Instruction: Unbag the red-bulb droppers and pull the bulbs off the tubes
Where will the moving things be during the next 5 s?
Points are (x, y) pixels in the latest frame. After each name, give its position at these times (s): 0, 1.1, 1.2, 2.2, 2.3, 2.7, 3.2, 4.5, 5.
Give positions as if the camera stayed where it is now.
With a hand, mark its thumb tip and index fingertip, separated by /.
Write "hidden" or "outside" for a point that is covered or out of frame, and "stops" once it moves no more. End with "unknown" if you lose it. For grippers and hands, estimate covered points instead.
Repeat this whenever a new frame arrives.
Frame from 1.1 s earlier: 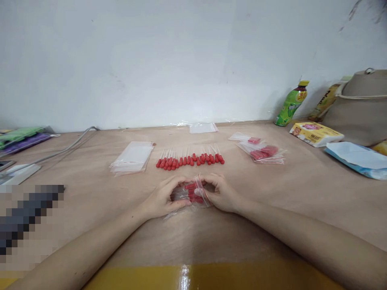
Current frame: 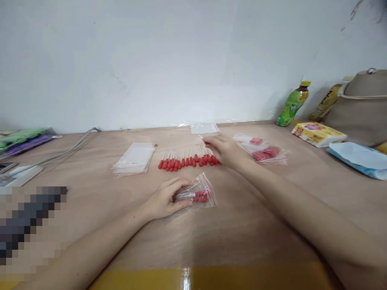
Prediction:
clear zip bag: (193, 194) (194, 193) (194, 193) (192, 201) (192, 201) (191, 200) (191, 201) (189, 200) (176, 179)
bunch of red-bulb droppers: (204, 148) (202, 156) (202, 156) hidden hidden hidden hidden hidden hidden
bunch of red-bulb droppers: (195, 197) (196, 196) (197, 196) (228, 161) (234, 148) (220, 144) (218, 150) (216, 155) hidden
left hand: (191, 203)/(193, 186) (192, 202)/(195, 184) (192, 202)/(195, 184) (187, 207)/(198, 196) (190, 202)/(201, 193) (200, 222)/(213, 204) (200, 222)/(214, 204) (187, 187)/(188, 180) (172, 166)/(165, 169)
right hand: (207, 146)/(201, 143) (207, 199)/(205, 192) (204, 207)/(203, 195) (232, 153)/(230, 151) (240, 140)/(239, 137) (223, 148)/(219, 145) (219, 151)/(218, 150) (214, 196)/(207, 191) (257, 145)/(256, 139)

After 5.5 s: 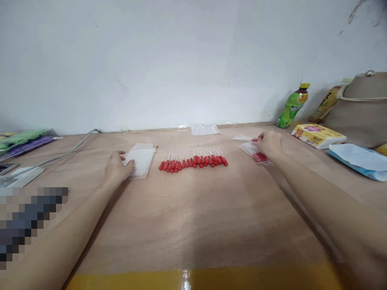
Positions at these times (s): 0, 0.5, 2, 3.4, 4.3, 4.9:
clear zip bag: (249, 140) (198, 173) (180, 223) (191, 196) (195, 190) (197, 192)
left hand: (134, 159)/(126, 154) (160, 157)/(161, 155) (192, 196)/(197, 198) (192, 191)/(198, 176) (196, 202)/(197, 176) (196, 200)/(198, 181)
right hand: (260, 140)/(257, 140) (225, 167)/(222, 165) (205, 200)/(203, 203) (212, 188)/(209, 189) (203, 192)/(202, 181) (205, 198)/(206, 190)

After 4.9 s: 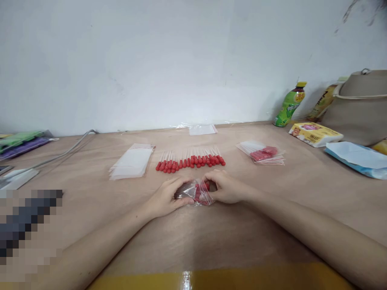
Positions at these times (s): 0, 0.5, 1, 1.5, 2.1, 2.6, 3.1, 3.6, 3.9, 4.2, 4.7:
bunch of red-bulb droppers: (200, 187) (202, 182) (204, 184) (205, 186) (205, 185) (208, 186) (215, 169) (197, 140) (180, 154) (178, 159) (178, 159)
right hand: (202, 198)/(204, 190) (207, 186)/(207, 181) (207, 189)/(209, 180) (212, 193)/(210, 181) (210, 199)/(204, 188) (216, 194)/(207, 181) (219, 171)/(218, 166) (196, 145)/(193, 139) (183, 155)/(178, 156) (182, 165)/(172, 156) (207, 188)/(205, 186)

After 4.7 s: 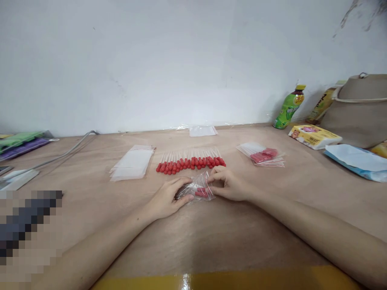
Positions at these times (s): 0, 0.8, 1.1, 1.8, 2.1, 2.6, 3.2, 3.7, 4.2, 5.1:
clear zip bag: (194, 188) (196, 194) (197, 193) (196, 194) (196, 195) (191, 198) (179, 181) (135, 161) (131, 164) (131, 164)
clear zip bag: (261, 151) (261, 151) (261, 151) (261, 151) (261, 151) (261, 151) (261, 151) (255, 151) (201, 175) (193, 204)
bunch of red-bulb droppers: (197, 193) (207, 184) (222, 151) (189, 156) (189, 159) (189, 159) hidden hidden hidden hidden
left hand: (192, 196)/(195, 182) (193, 209)/(199, 183) (194, 209)/(199, 183) (194, 208)/(198, 184) (195, 208)/(199, 183) (192, 195)/(195, 182) (171, 171)/(167, 174) (124, 164)/(116, 163) (155, 158)/(153, 153) (201, 196)/(209, 189)
right hand: (208, 190)/(205, 187) (214, 187)/(215, 181) (231, 144)/(232, 143) (185, 159)/(184, 159) (194, 171)/(193, 169) (213, 201)/(208, 197) (254, 147)/(256, 143) (267, 150)/(264, 151) (223, 179)/(213, 175) (215, 196)/(215, 195)

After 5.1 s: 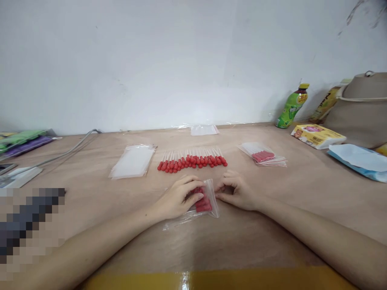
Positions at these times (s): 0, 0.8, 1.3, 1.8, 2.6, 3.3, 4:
clear zip bag: (193, 202) (193, 206) (192, 205) (192, 204) (197, 194) (196, 191) (197, 191)
left hand: (202, 195)/(210, 188) (202, 192)/(214, 189) (206, 197)/(208, 196) (204, 196)/(200, 198) (193, 209)/(195, 182) (196, 199)/(198, 181) (195, 199)/(196, 183)
right hand: (216, 195)/(216, 194) (215, 200)/(216, 203) (214, 198)/(216, 201) (211, 198)/(213, 205) (208, 188)/(203, 188) (202, 196)/(205, 185) (207, 189)/(207, 183)

